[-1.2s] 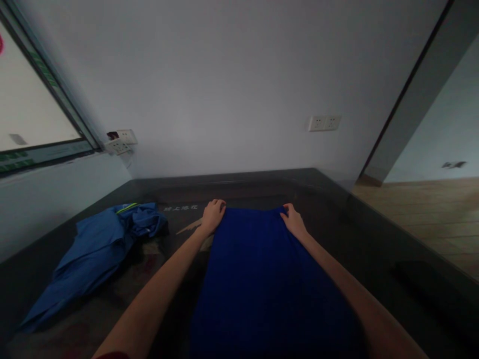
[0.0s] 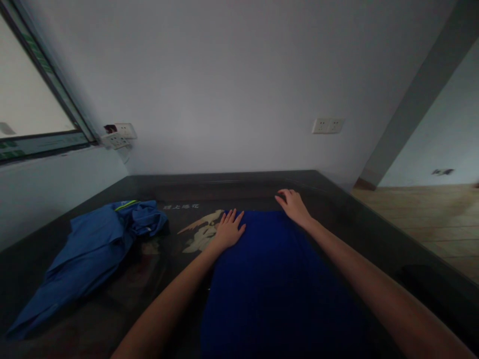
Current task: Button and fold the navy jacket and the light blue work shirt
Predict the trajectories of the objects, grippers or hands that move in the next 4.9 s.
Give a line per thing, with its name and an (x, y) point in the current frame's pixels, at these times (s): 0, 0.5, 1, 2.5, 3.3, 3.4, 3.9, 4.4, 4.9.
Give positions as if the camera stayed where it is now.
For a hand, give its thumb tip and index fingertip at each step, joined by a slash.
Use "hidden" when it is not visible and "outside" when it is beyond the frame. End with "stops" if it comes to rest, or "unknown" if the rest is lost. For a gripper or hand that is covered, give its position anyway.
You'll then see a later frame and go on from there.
left hand: (245, 225)/(243, 212) (228, 221)/(229, 209) (212, 248)/(214, 243) outside/(228, 320) outside/(215, 349) (216, 356)/(220, 340) outside/(213, 355) outside/(204, 354) outside/(206, 332)
right hand: (276, 199)/(276, 195) (234, 205)/(230, 208) (221, 218)/(226, 211) stops

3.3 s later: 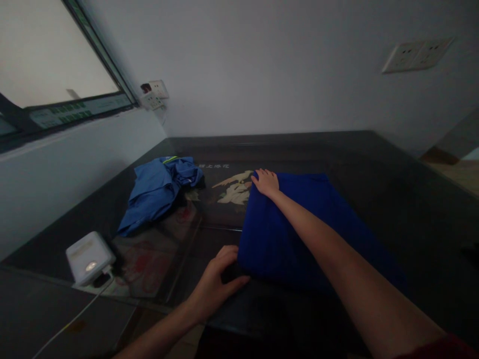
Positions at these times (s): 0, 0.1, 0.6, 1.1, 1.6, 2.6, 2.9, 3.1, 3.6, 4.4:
folded navy blue jacket: (303, 223) (304, 223) (303, 223) (304, 222) (304, 225) (304, 225) (304, 225) (304, 225) (304, 225) (301, 233)
left hand: (248, 276)/(250, 266) (251, 269)/(255, 261) (242, 282)/(248, 270) (239, 272)/(241, 267) (234, 285)/(242, 255) (277, 271)/(294, 247) (279, 268)/(296, 247) (280, 252)/(291, 237) (282, 191)/(280, 183) (280, 189)/(278, 178)
right hand: (253, 176)/(256, 171) (253, 176)/(256, 171) (253, 175)/(256, 172) (253, 176)/(256, 172) (253, 176)/(256, 171) (252, 176)/(255, 168) (255, 174)/(258, 166) (273, 181)/(268, 174) (396, 302)/(400, 288) (394, 285)/(394, 282)

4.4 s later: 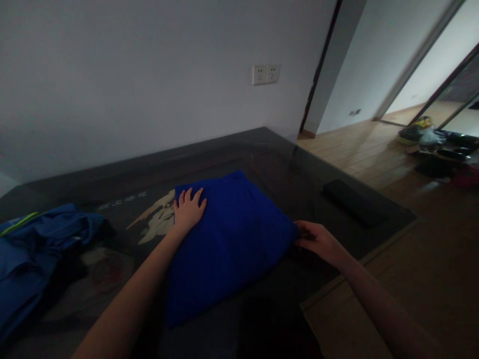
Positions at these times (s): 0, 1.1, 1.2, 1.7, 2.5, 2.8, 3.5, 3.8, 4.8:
left hand: (205, 199)/(201, 189) (205, 198)/(203, 184) (212, 196)/(212, 182) (247, 185)/(246, 176) (246, 185)/(245, 176) (246, 186)/(245, 176) (246, 184)/(245, 175) (232, 172)/(236, 165) (201, 197)/(200, 186)
right hand: (291, 242)/(291, 239) (295, 241)/(291, 229) (293, 232)/(292, 222) (284, 229)/(286, 223) (238, 243)/(236, 225) (252, 246)/(249, 221) (262, 243)/(258, 221) (245, 197)/(247, 185) (228, 190)/(231, 180)

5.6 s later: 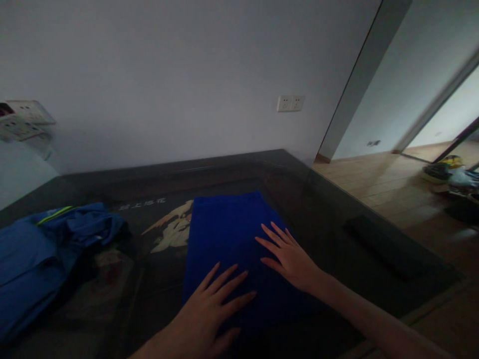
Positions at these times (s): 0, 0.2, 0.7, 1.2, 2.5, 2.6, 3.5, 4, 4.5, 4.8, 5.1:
folded navy blue jacket: (239, 251) (239, 251) (239, 251) (239, 251) (239, 251) (239, 251) (242, 260) (256, 246) (289, 205) (304, 195) (314, 192)
left hand: (231, 331)/(257, 296) (234, 334)/(255, 294) (243, 322)/(259, 282) unknown
right hand: (261, 256)/(255, 235) (268, 261)/(259, 239) (270, 263)/(262, 240) (273, 279)/(260, 256) (298, 270)/(308, 275) (298, 270)/(307, 273) (291, 253)/(286, 230) (299, 233)/(284, 205) (322, 196)/(309, 178) (335, 189)/(326, 176) (344, 193)/(333, 180)

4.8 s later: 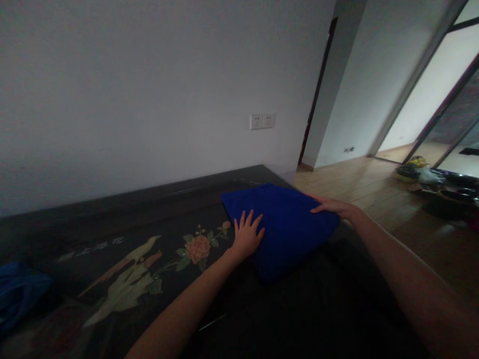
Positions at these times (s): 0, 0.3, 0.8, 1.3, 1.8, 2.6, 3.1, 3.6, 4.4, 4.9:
folded navy blue jacket: (278, 221) (290, 215) (293, 212) stops
light blue work shirt with neon stripe: (19, 292) (19, 292) (19, 292) (19, 292) (19, 292) (19, 292) (19, 292) (19, 292) (19, 292) outside
left hand: (264, 229)/(262, 215) (275, 222)/(273, 209) (280, 216)/(278, 207) (287, 222)/(288, 213) (312, 248)/(308, 231) (311, 248)/(307, 230) (303, 239)/(305, 235) (283, 236)/(291, 231) outside/(4, 342) outside
right hand: (311, 211)/(301, 195) (321, 213)/(310, 198) (323, 209)/(318, 197) (324, 200)/(324, 190) (311, 214)/(304, 204) (289, 199)/(291, 193) (310, 211)/(312, 205) (314, 213)/(316, 210) (161, 300)/(144, 297) (22, 311)/(11, 285)

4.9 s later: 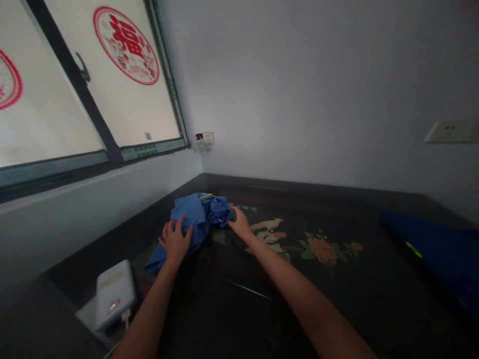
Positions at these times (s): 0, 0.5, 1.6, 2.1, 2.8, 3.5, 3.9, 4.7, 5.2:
light blue work shirt with neon stripe: (191, 221) (197, 217) (323, 260) (319, 264) (320, 274) (304, 300) (305, 299) (277, 289) (275, 288)
left hand: (190, 225)/(183, 217) (201, 233)/(194, 216) (317, 259)/(322, 242) (291, 226)/(293, 220) (304, 246)/(316, 247) (263, 235)/(268, 222) (298, 226)/(295, 220) (263, 222)/(266, 217) (260, 211)/(260, 206)
right hand: (230, 222)/(229, 207) (216, 230)/(218, 214) (433, 274)/(423, 270) (430, 262)/(417, 246) (378, 287)/(361, 271) (366, 254)/(366, 259) (334, 275)/(315, 252) (326, 267)/(330, 271) (329, 273)/(336, 273)

